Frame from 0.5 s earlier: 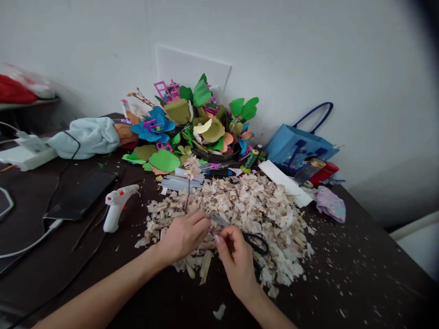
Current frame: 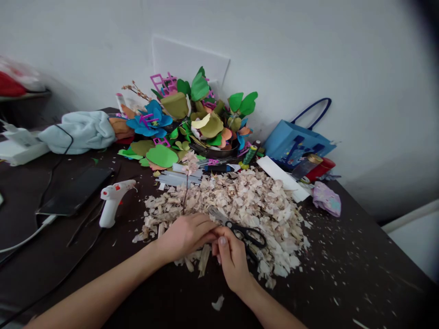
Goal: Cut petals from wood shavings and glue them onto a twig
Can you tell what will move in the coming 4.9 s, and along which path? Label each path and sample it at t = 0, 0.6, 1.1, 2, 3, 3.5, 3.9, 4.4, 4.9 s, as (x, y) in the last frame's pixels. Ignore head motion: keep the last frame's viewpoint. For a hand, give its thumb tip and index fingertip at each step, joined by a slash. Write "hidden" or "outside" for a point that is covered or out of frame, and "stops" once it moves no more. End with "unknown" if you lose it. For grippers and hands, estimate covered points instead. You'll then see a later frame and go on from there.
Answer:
left hand: (216, 236)/(219, 230) (212, 225)/(217, 225) (211, 231)/(217, 229) (209, 227)/(215, 232) (210, 230)/(211, 237) (210, 232)/(216, 232) (210, 228)/(211, 236) (211, 230)/(216, 236) (210, 228)/(213, 234)
right hand: (220, 236)/(209, 240) (225, 228)/(215, 230) (220, 229)/(215, 236) (219, 228)/(217, 237) (217, 231)/(218, 243) stops

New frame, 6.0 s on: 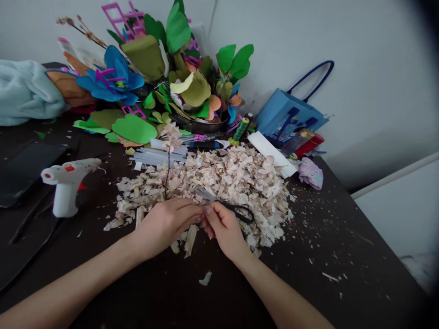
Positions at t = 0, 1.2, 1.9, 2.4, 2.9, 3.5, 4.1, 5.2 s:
black-handled scissors: (226, 205) (226, 205) (226, 205) (226, 205) (226, 205) (226, 205) (227, 211) (249, 204)
small wood shaving petal: (205, 209) (198, 205) (185, 190) (173, 174) (187, 188) (178, 178) (177, 176) (174, 174)
left hand: (198, 214)/(203, 215) (193, 202)/(195, 204) (177, 192)/(183, 192) (171, 175)/(170, 170) (184, 192)/(188, 189) (176, 182)/(176, 180) (174, 179)/(174, 177) (173, 178)/(173, 177)
right hand: (206, 206)/(205, 222) (207, 212)/(194, 208) (228, 196)/(226, 213) (245, 195)/(245, 205) (251, 211)/(254, 224) (237, 224)/(239, 218) (227, 235)/(235, 214) (257, 217)/(239, 214)

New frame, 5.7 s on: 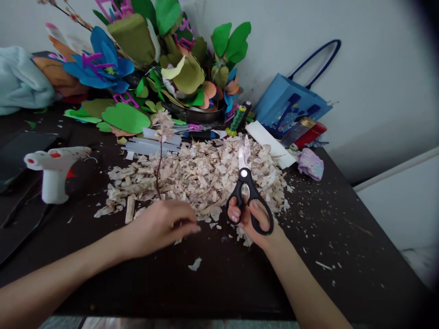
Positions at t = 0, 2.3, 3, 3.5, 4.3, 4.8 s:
black-handled scissors: (246, 186) hidden (209, 215) stops
left hand: (196, 226)/(193, 228) (183, 180)/(181, 176) (183, 178)/(178, 178) (185, 179)/(181, 179) stops

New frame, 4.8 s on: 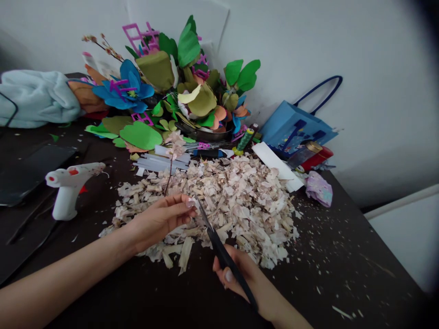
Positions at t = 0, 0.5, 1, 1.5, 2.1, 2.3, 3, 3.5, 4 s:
right hand: (223, 269)/(219, 273) (221, 271)/(219, 275) (219, 271)/(219, 275) (219, 271)/(220, 277) (217, 270)/(221, 276) (218, 270)/(222, 276) (216, 271)/(222, 278) (213, 275)/(224, 276) (219, 273)/(223, 270)

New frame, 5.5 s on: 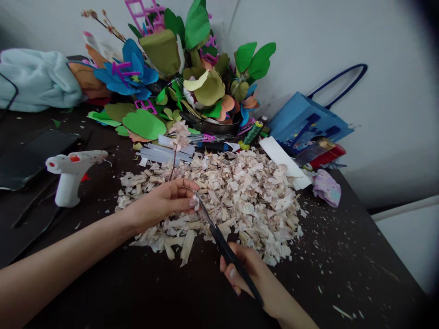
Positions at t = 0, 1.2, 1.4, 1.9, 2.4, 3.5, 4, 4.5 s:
black-handled scissors: (222, 244) (222, 244) (221, 243) (221, 243) (222, 244) (236, 231) (236, 231) (233, 237)
small wood shaving petal: (195, 201) (194, 202) (194, 201) (194, 202) (193, 202) (200, 231) (203, 233) (204, 219)
left hand: (198, 203)/(198, 191) (196, 204)/(198, 194) (197, 204)/(198, 193) (195, 204)/(198, 193) (194, 206)/(196, 196) (204, 231)/(210, 219) (207, 236)/(212, 223) (203, 221)/(206, 210)
right hand: (222, 268)/(226, 273) (225, 270)/(229, 277) (224, 268)/(229, 275) (222, 271)/(229, 273) (219, 277)/(232, 272) (228, 255)/(231, 255) (230, 254)/(234, 257) (231, 264)/(229, 260)

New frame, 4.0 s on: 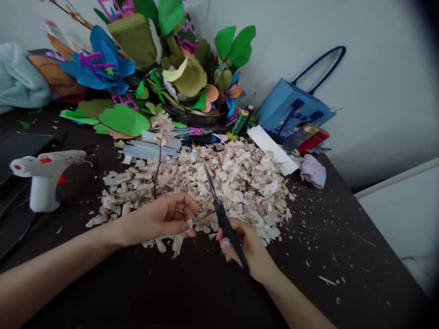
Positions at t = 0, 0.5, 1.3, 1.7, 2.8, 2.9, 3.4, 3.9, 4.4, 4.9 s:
black-handled scissors: (223, 218) (220, 224) (217, 230) (213, 231) (210, 230) stops
small wood shaving petal: (190, 223) (190, 209) (179, 188) (178, 183) (179, 186) stops
left hand: (194, 225)/(199, 213) (189, 212)/(193, 201) (179, 187)/(181, 182) (176, 181)/(177, 175) (177, 185)/(178, 178) (177, 184)/(179, 178) (175, 185)/(179, 177) (175, 188)/(178, 178) stops
right hand: (217, 240)/(223, 243) (217, 249)/(218, 246) (213, 262)/(218, 252) (215, 256)/(218, 259) (207, 255)/(219, 259) (207, 256)/(220, 259) (206, 260)/(219, 261) (207, 261)/(219, 260) (207, 259)/(219, 261) (204, 267)/(218, 260)

